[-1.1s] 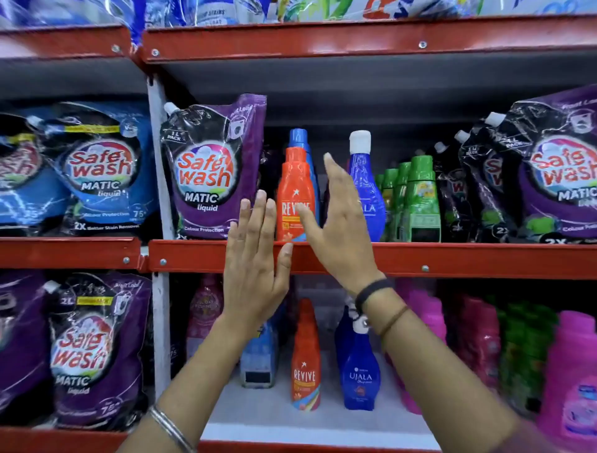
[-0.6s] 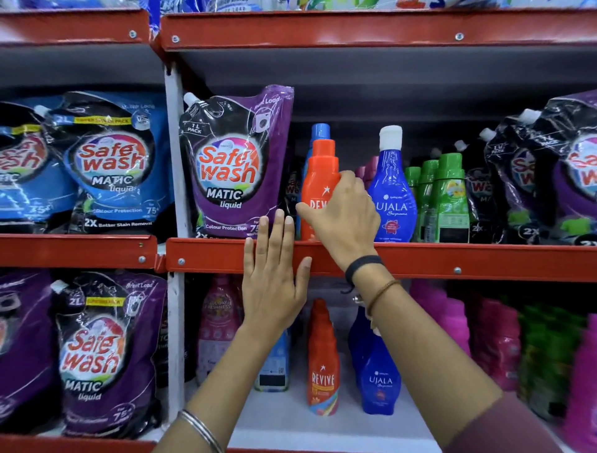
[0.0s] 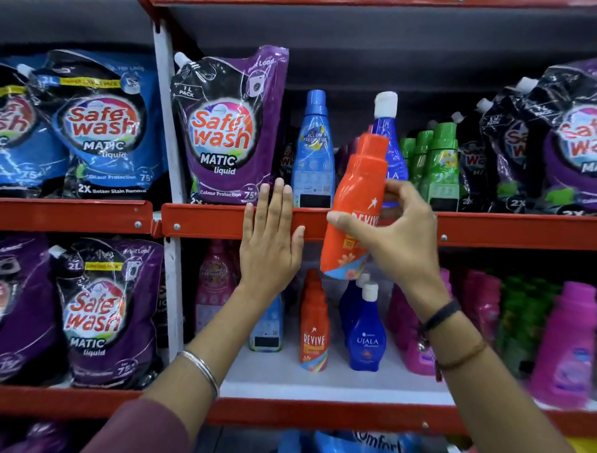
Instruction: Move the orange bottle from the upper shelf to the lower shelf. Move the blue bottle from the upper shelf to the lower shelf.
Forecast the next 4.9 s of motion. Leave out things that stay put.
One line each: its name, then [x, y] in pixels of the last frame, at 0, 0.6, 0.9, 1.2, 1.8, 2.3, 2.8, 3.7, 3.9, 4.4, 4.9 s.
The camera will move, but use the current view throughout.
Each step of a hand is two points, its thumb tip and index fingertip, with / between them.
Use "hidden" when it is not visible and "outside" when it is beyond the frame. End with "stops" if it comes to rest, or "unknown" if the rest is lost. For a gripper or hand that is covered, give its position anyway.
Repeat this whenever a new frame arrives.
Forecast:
orange Revive bottle: [354, 207] [327, 340] [316, 351] stops
blue Ujala bottle with white cap: [387, 154] [387, 154] [387, 154] [387, 154] [387, 154] [380, 155] [443, 147] [378, 341] [376, 346] stops
left hand: [298, 223]/[283, 185] [300, 224]/[288, 188] [301, 224]/[287, 187] [301, 224]/[288, 187] [344, 215]/[326, 173] [349, 214]/[333, 175] [351, 215]/[333, 178] [349, 215]/[332, 180] [349, 215]/[331, 180] [357, 215]/[342, 178] [395, 207]/[380, 170]
right hand: [330, 212]/[370, 182] [306, 349]/[338, 327] [295, 360]/[329, 333] [292, 361]/[328, 333] [399, 177]/[416, 164] [350, 174]/[403, 150] [398, 165]/[468, 139] [354, 354]/[393, 333] [353, 359]/[392, 339] [383, 341]/[416, 333] [539, 328]/[596, 321]

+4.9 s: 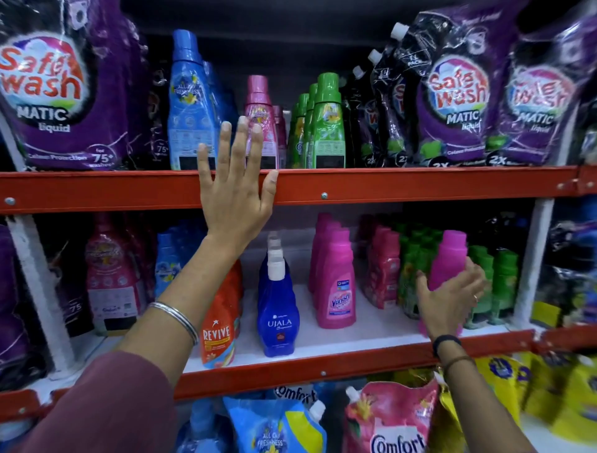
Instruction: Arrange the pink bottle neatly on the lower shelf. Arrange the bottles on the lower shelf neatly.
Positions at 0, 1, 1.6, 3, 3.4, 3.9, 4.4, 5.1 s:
pink Vanish bottle: [447, 278] [369, 280] [344, 292] stops
left hand: [272, 166]/[252, 125] [268, 167]/[253, 128] [266, 169]/[254, 130] [333, 306]/[328, 288] [282, 328]/[281, 297] [253, 310]/[269, 297] [239, 315]/[253, 294] [171, 315]/[196, 300]
right hand: [422, 275]/[464, 263] [346, 283]/[388, 273] [324, 294]/[366, 289] [389, 298]/[364, 294] [373, 317]/[338, 301] [317, 308]/[295, 307] [304, 316]/[300, 296] [245, 314]/[221, 317]

